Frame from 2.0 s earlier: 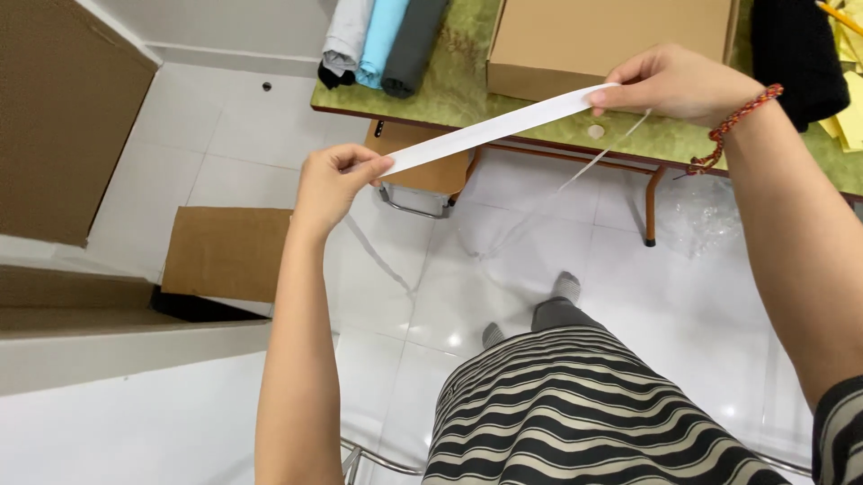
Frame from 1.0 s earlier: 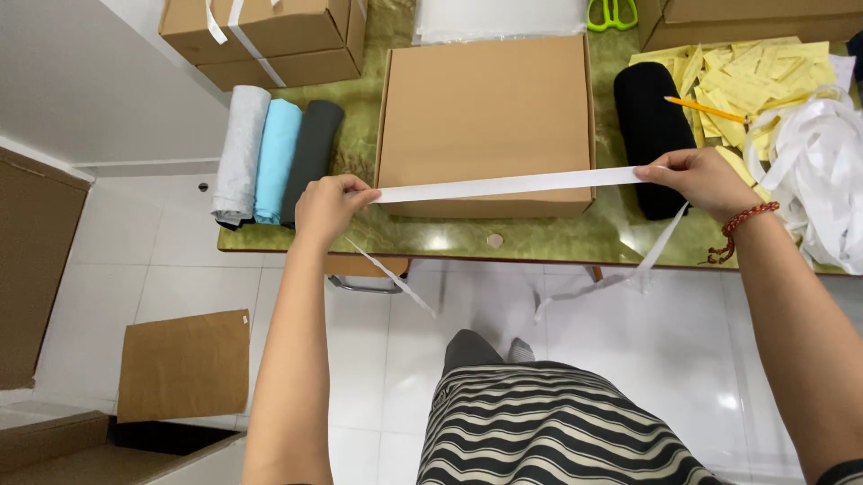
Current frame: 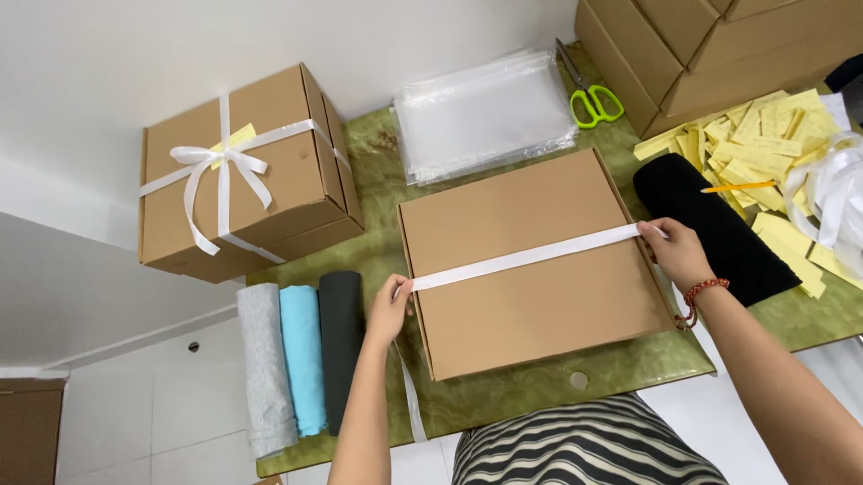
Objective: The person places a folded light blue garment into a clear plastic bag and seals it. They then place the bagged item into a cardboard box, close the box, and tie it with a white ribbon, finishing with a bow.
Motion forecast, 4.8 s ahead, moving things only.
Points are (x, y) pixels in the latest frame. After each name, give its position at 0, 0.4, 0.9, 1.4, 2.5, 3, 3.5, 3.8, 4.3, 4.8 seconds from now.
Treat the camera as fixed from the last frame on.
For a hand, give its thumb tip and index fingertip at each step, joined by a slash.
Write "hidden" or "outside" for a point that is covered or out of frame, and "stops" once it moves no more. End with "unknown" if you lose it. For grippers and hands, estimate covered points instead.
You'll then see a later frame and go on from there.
flat brown cardboard box: (535, 264) (528, 259) (524, 257) (533, 272) (523, 222) (527, 219) (525, 229) stops
long white ribbon: (526, 256) (525, 257) (522, 258) (520, 261) (657, 269) (645, 265) (617, 257) (588, 255) (525, 283) (525, 280)
left hand: (409, 283)/(412, 289) (406, 280)/(412, 282) (405, 280)/(413, 284) (401, 291)/(409, 299) (371, 289)/(376, 294) (368, 285)/(379, 295) (395, 306)/(397, 302) (461, 301)/(460, 292) (528, 288)/(530, 284) (529, 279)/(528, 298)
right hand: (642, 227)/(642, 232) (642, 229)/(638, 233) (635, 230)/(631, 232) (638, 237)/(628, 236) (653, 218)/(640, 217) (655, 210)/(648, 213) (617, 248)/(608, 252) (577, 265)/(567, 267) (524, 286)/(521, 283) (542, 283)/(533, 284)

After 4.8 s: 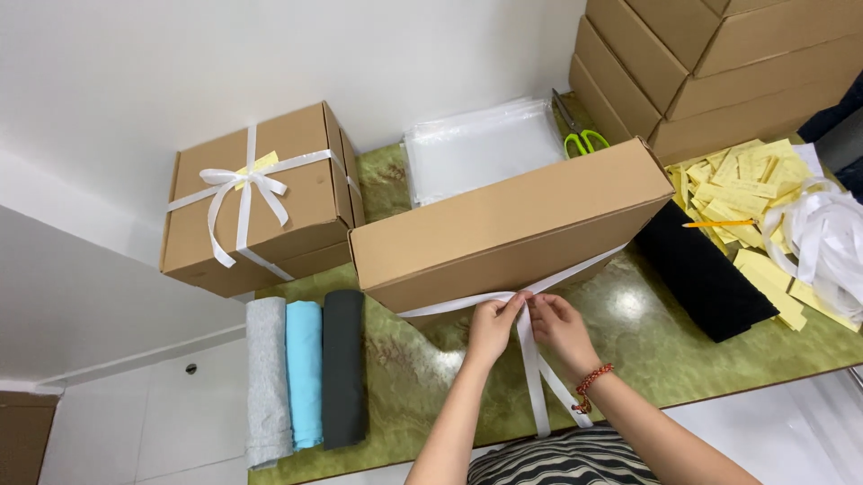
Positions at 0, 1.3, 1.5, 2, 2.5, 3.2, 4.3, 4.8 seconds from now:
flat brown cardboard box: (512, 232) (512, 232) (512, 232) (512, 232) (512, 232) (514, 229) (516, 224) (521, 214)
long white ribbon: (523, 296) (523, 308) (525, 308) (521, 294) (520, 284) (510, 276) (517, 289) (515, 277)
left hand: (526, 296)/(526, 314) (506, 345)/(533, 328) (508, 329)/(545, 309) outside (508, 349)/(485, 333) (512, 238)/(502, 241) (500, 204)/(486, 210) (500, 196)/(479, 188)
right hand: (539, 300)/(530, 301) (525, 307)/(531, 307) (531, 312)/(539, 316) (536, 317)/(535, 324) (532, 300)/(539, 307) (513, 297)/(517, 313) (533, 317)/(531, 315) (508, 297)/(510, 298)

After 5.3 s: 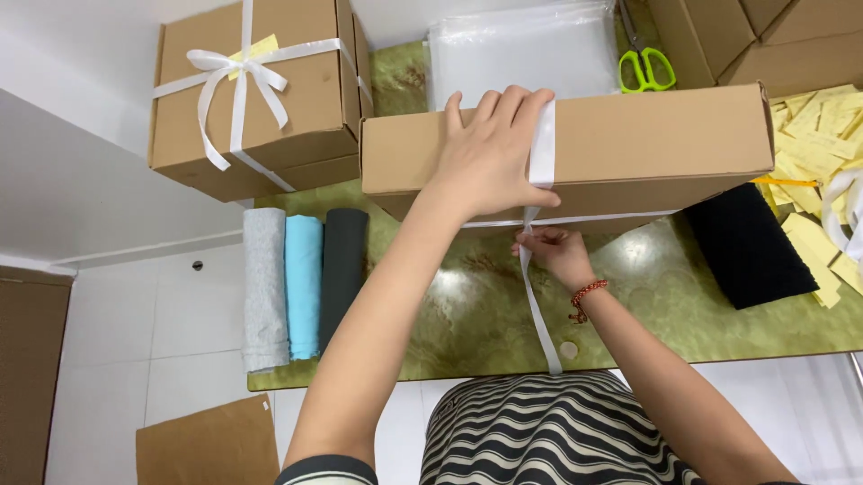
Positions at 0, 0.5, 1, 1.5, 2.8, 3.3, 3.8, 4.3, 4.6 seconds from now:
flat brown cardboard box: (564, 159) (533, 145) (508, 183) (492, 277) (533, 201) (533, 198) (536, 199) (535, 194) (537, 192)
long white ribbon: (529, 220) (511, 206) (449, 266) (435, 249) (539, 195) (542, 194) (541, 199) (534, 190) (536, 179)
left hand: (551, 211)/(546, 92) (513, 145)/(490, 44) (383, 204)/(394, 60) (440, 327)/(470, 200) (541, 283)/(546, 264) (540, 251)/(538, 228) (543, 246)/(524, 208) (545, 241)/(531, 207) (547, 239)/(531, 202)
right hand: (523, 240)/(521, 240) (542, 265)/(533, 263) (568, 220)/(551, 229) (631, 53)/(585, 52) (568, 257)/(556, 255) (574, 250)/(564, 259) (511, 107)/(510, 101) (511, 41)/(493, 63) outside

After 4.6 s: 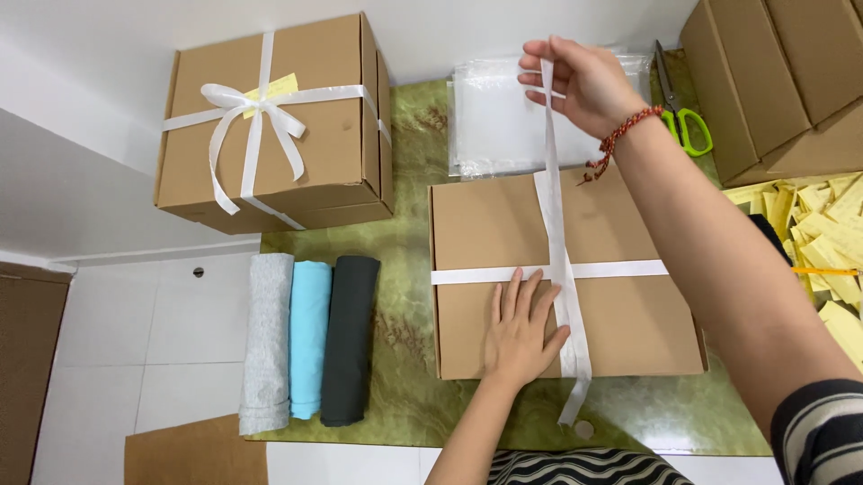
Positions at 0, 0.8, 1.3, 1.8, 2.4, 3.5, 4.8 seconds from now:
flat brown cardboard box: (560, 273) (570, 294) stops
long white ribbon: (561, 271) (559, 279) (557, 272) (559, 283) (558, 277) (569, 321) (578, 319)
left hand: (566, 328)/(552, 284) (563, 335)/(553, 291) (565, 326)/(553, 285) (559, 321)/(546, 278) (557, 312)/(550, 274) (572, 354)/(561, 312) (564, 311)/(552, 306)
right hand: (552, 41)/(529, 50) (538, 195)/(552, 177) (517, 147)/(521, 148) (533, 119)/(526, 84) (541, 193)/(532, 176) (567, 220)/(562, 216) (605, 415)/(596, 434)

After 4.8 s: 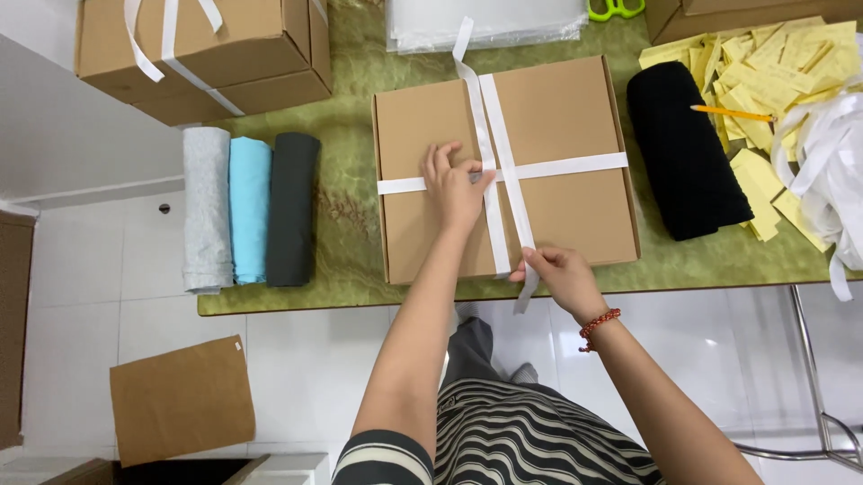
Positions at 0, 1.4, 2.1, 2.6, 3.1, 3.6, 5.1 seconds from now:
long white ribbon: (502, 174) (506, 187) (496, 152) (490, 137) (487, 112) (493, 127) (496, 145)
left hand: (494, 175)/(483, 171) (498, 181)/(487, 176) (481, 109)/(466, 116) (477, 94)/(465, 99) (497, 93)/(521, 136) (508, 101)/(505, 98) (474, 120)/(476, 112)
right hand: (524, 252)/(517, 271) (537, 286)/(535, 305) (528, 245)/(522, 254) (522, 221)/(518, 244) (540, 91)/(531, 83) (516, 67)/(513, 72) (513, 101)/(518, 105)

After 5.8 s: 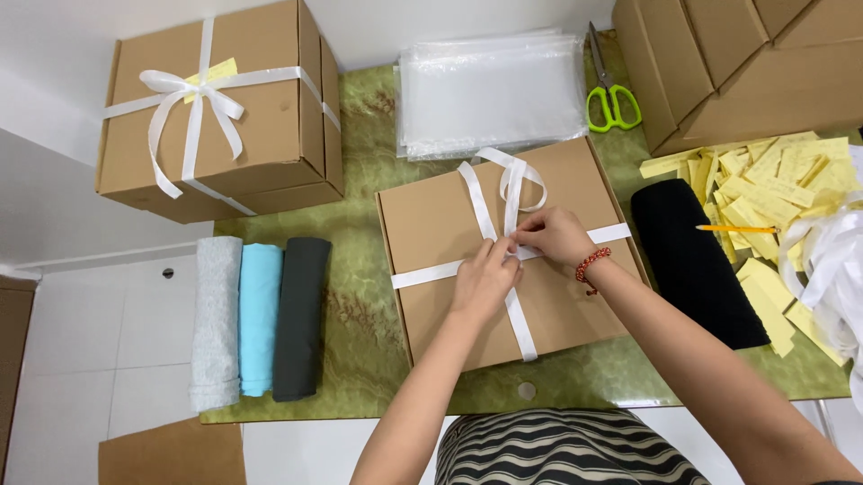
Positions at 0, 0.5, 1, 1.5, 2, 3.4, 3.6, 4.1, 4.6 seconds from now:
long white ribbon: (511, 251) (511, 262) (518, 271) (539, 279) (544, 277) (516, 261) (517, 277) (525, 273) (536, 274)
left hand: (517, 268)/(510, 271) (525, 288)/(518, 287) (527, 348)/(523, 324) (541, 352)/(533, 316) (542, 346)/(534, 312) (504, 315)/(506, 301) (503, 294)/(488, 278) (535, 329)/(520, 314) (506, 317)/(503, 312)
right hand: (515, 241)/(517, 239) (526, 296)/(520, 289) (555, 356)/(549, 347) (593, 438)/(585, 427) (586, 440)/(580, 435) (514, 279)/(523, 273) (521, 334)/(523, 327) (540, 311)/(533, 284) (563, 328)/(542, 325)

